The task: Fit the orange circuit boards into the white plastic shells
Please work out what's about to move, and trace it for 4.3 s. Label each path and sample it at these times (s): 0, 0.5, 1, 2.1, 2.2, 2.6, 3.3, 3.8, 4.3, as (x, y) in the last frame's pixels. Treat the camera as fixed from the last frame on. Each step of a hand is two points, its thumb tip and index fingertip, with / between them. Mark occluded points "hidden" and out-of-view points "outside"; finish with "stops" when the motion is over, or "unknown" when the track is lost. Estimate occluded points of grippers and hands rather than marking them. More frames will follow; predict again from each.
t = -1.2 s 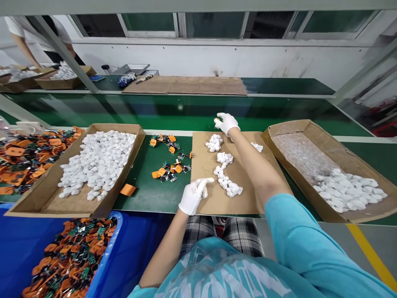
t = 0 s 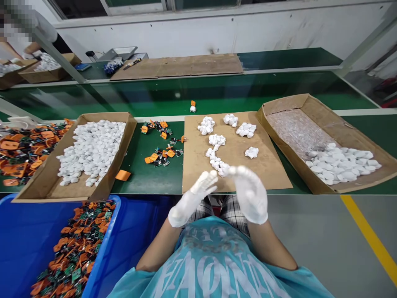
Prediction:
small bunch of white plastic shells: (251, 152) (251, 152) (251, 152) (250, 154) (247, 155) (226, 165) (212, 159) (211, 162) (215, 168)
right hand: (239, 201)/(225, 171) (201, 217)/(191, 208) (223, 179)/(222, 170) (247, 156)/(253, 146) unknown

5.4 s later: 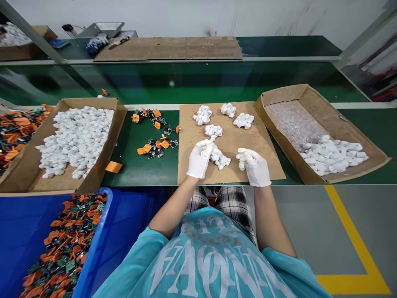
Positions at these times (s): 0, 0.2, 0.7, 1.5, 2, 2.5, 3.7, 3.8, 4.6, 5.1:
orange circuit board with plug: hidden hidden hidden (188, 157) (204, 168) (209, 176) (213, 173) (213, 174) (213, 172) (207, 182)
small bunch of white plastic shells: (208, 148) (229, 139) (224, 139) stops
white plastic shell: (242, 165) (242, 161) (243, 163) (245, 167) (226, 176) (215, 174) hidden hidden hidden (213, 169)
left hand: (217, 142)/(213, 142) (232, 140)/(232, 137) (182, 139)/(181, 132) (199, 159)/(191, 150) (217, 170)/(212, 164) (218, 161)/(213, 165) (213, 168)/(215, 160) (214, 169)/(214, 161) (214, 170)/(213, 161) (213, 165)/(217, 176)
right hand: (243, 152)/(238, 149) (240, 152)/(240, 143) (242, 153)/(240, 145) (246, 156)/(243, 155) (226, 172)/(222, 166) (220, 173)/(219, 168) (216, 167)/(215, 159) (216, 167)/(214, 162) (217, 168)/(213, 164) (213, 176)/(207, 161)

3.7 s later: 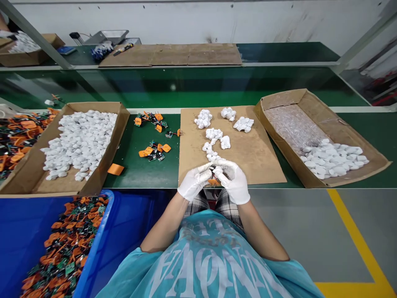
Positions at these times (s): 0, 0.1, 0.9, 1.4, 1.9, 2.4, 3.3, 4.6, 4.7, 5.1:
orange circuit board with plug: (213, 176) (213, 177) (213, 175) (207, 185) (195, 177) (191, 178) (189, 178) (207, 163) (209, 167) (207, 164)
cardboard tray of white shells: (319, 137) (319, 137) (319, 137) (319, 137) (319, 137) (319, 137) (309, 138) (302, 144) stops
white plastic shell: hidden hidden hidden (212, 173) (200, 167) (196, 168) (196, 167) hidden hidden (209, 177)
left hand: (213, 172)/(215, 164) (213, 172)/(214, 164) (214, 173)/(213, 165) (213, 169)/(217, 180) (199, 162)/(204, 169) (197, 164)/(197, 170) (195, 163)/(196, 169) (206, 169)/(214, 175) (207, 169)/(213, 173) (203, 165)/(212, 183)
right hand: (215, 170)/(214, 163) (216, 170)/(214, 166) (217, 171)/(212, 168) (213, 180)/(207, 165) (261, 158)/(265, 151) (261, 165)/(263, 156) (273, 173)/(273, 166) (210, 174)/(210, 171) (212, 172)/(211, 171) (206, 181)/(204, 171)

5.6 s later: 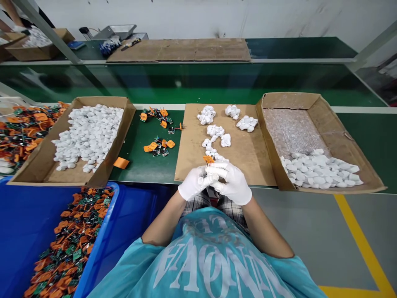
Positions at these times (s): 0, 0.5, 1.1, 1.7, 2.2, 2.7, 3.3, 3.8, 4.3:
orange circuit board with plug: (209, 161) (197, 162) (195, 165) (202, 161) (198, 162) (199, 158) (197, 157) (208, 109) (212, 88)
white plastic shell: (211, 173) (213, 172) (206, 172) (206, 176) (205, 179) (204, 174) (200, 171) (211, 116) (215, 94)
left hand: (220, 173)/(217, 177) (203, 167)/(213, 177) (211, 168)/(213, 174) (202, 166)/(210, 183) (199, 168)/(205, 186) (200, 166)/(215, 179) (199, 164)/(201, 183) (186, 147)/(203, 158) (199, 151)/(206, 157)
right hand: (209, 178)/(205, 170) (208, 175)/(213, 163) (209, 177)/(209, 168) (203, 181)/(200, 169) (208, 176)/(203, 176) (201, 178)/(201, 163) (201, 175)/(196, 163) unknown

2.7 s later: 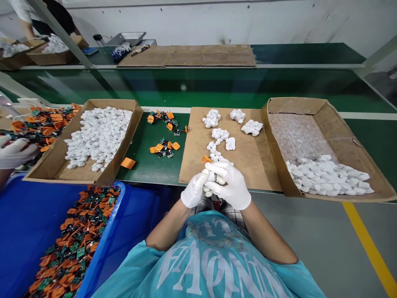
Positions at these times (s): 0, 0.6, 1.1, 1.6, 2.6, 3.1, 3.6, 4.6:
orange circuit board with plug: (207, 160) (205, 159) (214, 112) (218, 93) (204, 90) stops
small bunch of white plastic shells: (230, 144) (230, 144) (230, 144) (230, 144) (230, 146) (243, 147) stops
white plastic shell: (212, 175) (208, 172) (217, 120) (220, 98) (204, 97) stops
left hand: (205, 169)/(219, 182) (204, 167)/(206, 185) (192, 149)/(207, 160) (204, 154)/(210, 160) (227, 150)/(226, 154) (208, 149)/(206, 145) (211, 155)/(210, 153) (205, 150)/(209, 153)

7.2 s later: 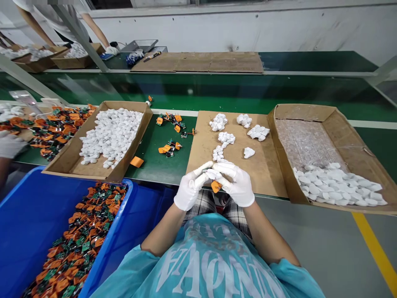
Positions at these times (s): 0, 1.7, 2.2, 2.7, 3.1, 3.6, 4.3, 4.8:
orange circuit board with plug: (216, 185) (212, 162) (216, 165) (198, 168) (195, 167) (196, 165) (202, 167) (194, 179)
white plastic shell: (213, 174) (216, 177) (216, 178) (213, 175) (208, 174) (206, 175) (214, 183) (214, 177)
left hand: (210, 172)/(212, 163) (213, 166)/(217, 181) (218, 172)/(220, 191) (215, 172)/(215, 177) (220, 171)/(214, 177) (211, 169)/(212, 176) (202, 171)/(213, 190) (209, 174)/(218, 174)
right hand: (217, 175)/(212, 167) (213, 177)/(214, 169) (212, 182)/(211, 171) (214, 177)/(220, 164) (214, 180)/(212, 170) (207, 182)/(210, 167) (210, 185)/(205, 176) (225, 177)/(218, 170)

